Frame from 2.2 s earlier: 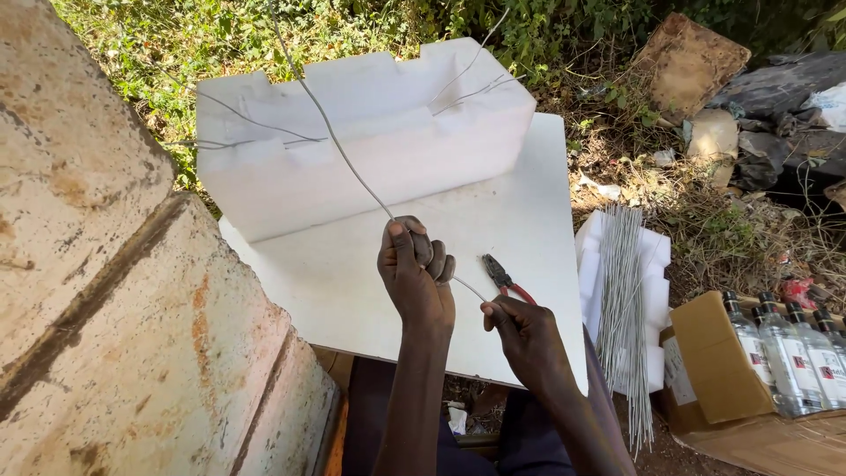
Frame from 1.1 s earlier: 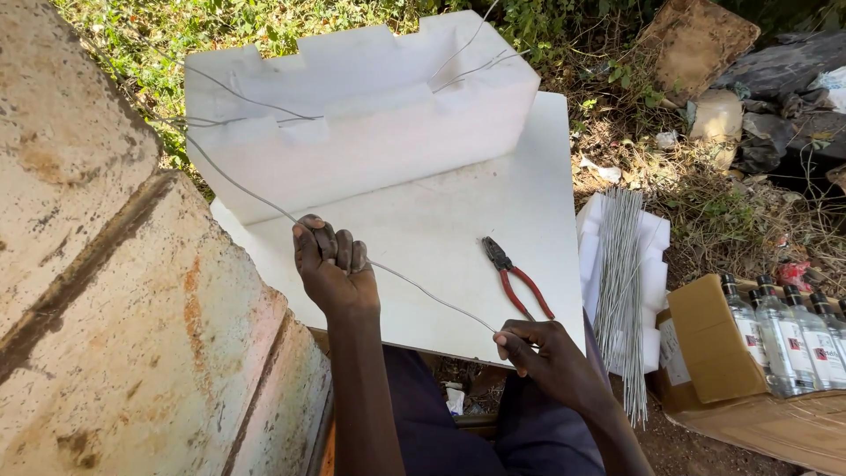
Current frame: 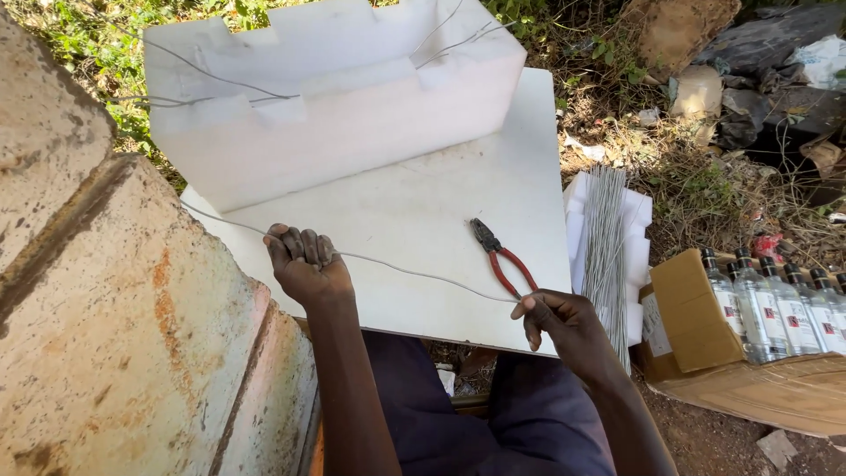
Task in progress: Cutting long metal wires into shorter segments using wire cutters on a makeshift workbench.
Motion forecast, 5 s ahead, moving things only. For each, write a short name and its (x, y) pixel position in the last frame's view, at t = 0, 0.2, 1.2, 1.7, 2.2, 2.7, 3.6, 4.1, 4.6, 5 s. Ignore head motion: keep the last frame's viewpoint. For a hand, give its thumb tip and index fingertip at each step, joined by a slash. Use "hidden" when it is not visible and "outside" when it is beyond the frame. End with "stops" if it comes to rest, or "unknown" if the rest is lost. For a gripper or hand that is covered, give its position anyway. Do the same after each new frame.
long gray metal wire: (291, 241) (297, 249) (306, 251) (305, 234) (310, 218) (313, 227) (313, 220) (316, 212) (309, 204) (308, 212)
red-handled pliers: (498, 253) (498, 253) (498, 253) (498, 253) (490, 244) (516, 244) (513, 210) (543, 235) (526, 219) (533, 220)
left hand: (268, 237)/(283, 234) (273, 247)/(287, 244) (308, 247)/(316, 237) (423, 231)/(420, 210) (419, 209)/(422, 214) (419, 206)/(416, 212) (425, 202)/(418, 210) (421, 209)/(420, 213) stops
right hand: (527, 297)/(512, 318) (533, 288)/(504, 302) (536, 261)/(515, 278) (522, 208)/(508, 229) (495, 276)/(510, 250) (529, 263)/(514, 267) (521, 237)/(516, 203) (544, 263)/(551, 230) (532, 248)/(528, 216) (539, 247)/(538, 213)

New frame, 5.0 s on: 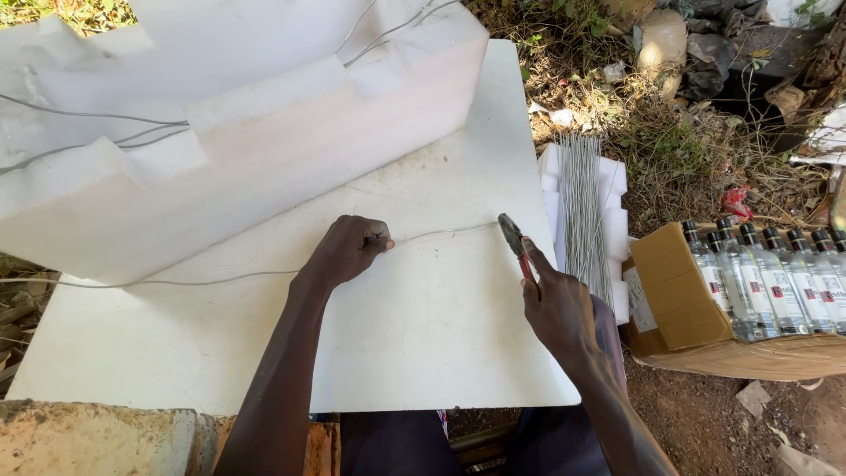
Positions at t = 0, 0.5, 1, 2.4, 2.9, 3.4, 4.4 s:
long gray metal wire: (241, 276) (243, 268) (241, 268) (250, 287) (264, 285) (276, 284) (274, 284)
red-handled pliers: (521, 254) (521, 253) (519, 247) (467, 258) (491, 268) (525, 253) (523, 245)
left hand: (382, 247)/(381, 255) (384, 251)/(383, 258) (387, 252)/(381, 259) (406, 254)/(404, 262) (372, 263)/(373, 268) (380, 256)/(373, 270) (382, 260)/(382, 261)
right hand: (530, 285)/(525, 242) (528, 282)/(522, 240) (523, 277)/(520, 233) (476, 294)/(469, 246) (498, 301)/(496, 258) (528, 288)/(531, 245) (529, 270)/(524, 229)

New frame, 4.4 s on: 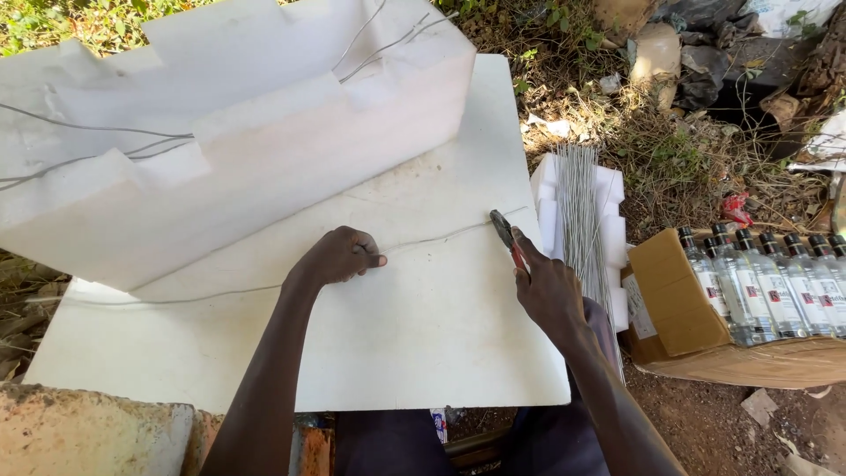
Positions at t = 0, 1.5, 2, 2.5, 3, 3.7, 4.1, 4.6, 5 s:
long gray metal wire: (272, 287) (290, 265) (295, 266) (304, 265) (309, 274) (323, 312) (325, 316) (322, 319) (312, 316)
red-handled pliers: (513, 249) (542, 222) (541, 236) (483, 247) (470, 269) (494, 278) (486, 271) (478, 287) (512, 301)
left hand: (376, 264)/(376, 265) (368, 246)/(366, 262) (349, 255)/(352, 264) (354, 258)/(356, 258) (362, 261)/(359, 272) (370, 290)/(368, 308) (371, 293)/(370, 312) (373, 296)/(371, 312) (381, 297)/(380, 308)
right hand: (518, 273)/(513, 233) (544, 247)/(547, 208) (544, 261)/(544, 224) (493, 275)/(486, 230) (481, 297)/(471, 253) (499, 306)/(498, 263) (494, 301)/(488, 254) (488, 314)/(480, 271) (506, 329)/(516, 293)

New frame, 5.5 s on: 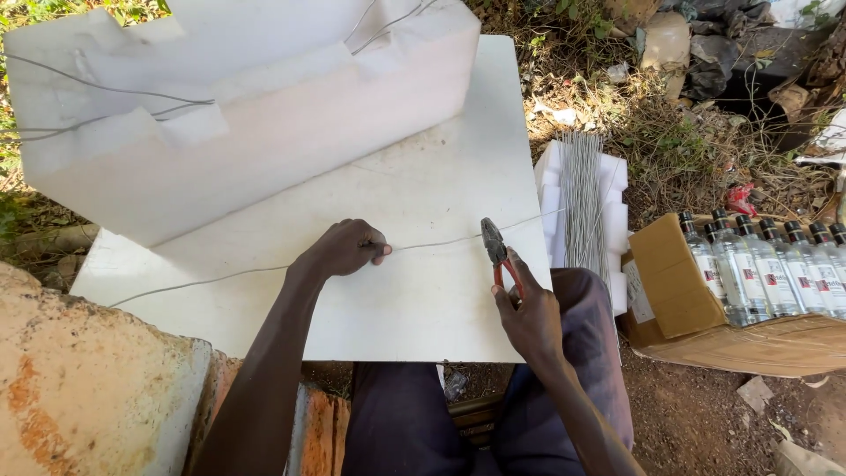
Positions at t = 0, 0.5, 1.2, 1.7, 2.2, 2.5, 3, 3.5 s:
long gray metal wire: (317, 262) (325, 277) (328, 276) (327, 272) (328, 267) (319, 267) (332, 283) (333, 289)
red-handled pliers: (501, 260) (497, 247) (507, 231) (477, 261) (486, 245) (519, 253) (519, 264) (496, 256)
left hand: (379, 251)/(383, 260) (391, 262)/(387, 275) (394, 256)/(384, 272) (393, 258)/(383, 271) (393, 257)/(389, 268) (384, 262)/(388, 257) (387, 264)/(407, 255) (381, 269)/(412, 253)
right hand: (500, 291)/(510, 252) (494, 275)/(501, 237) (506, 262)/(512, 220) (486, 285)/(476, 250) (486, 276)/(495, 239) (515, 281)/(528, 259) (512, 291)/(526, 267) (498, 279)/(502, 252)

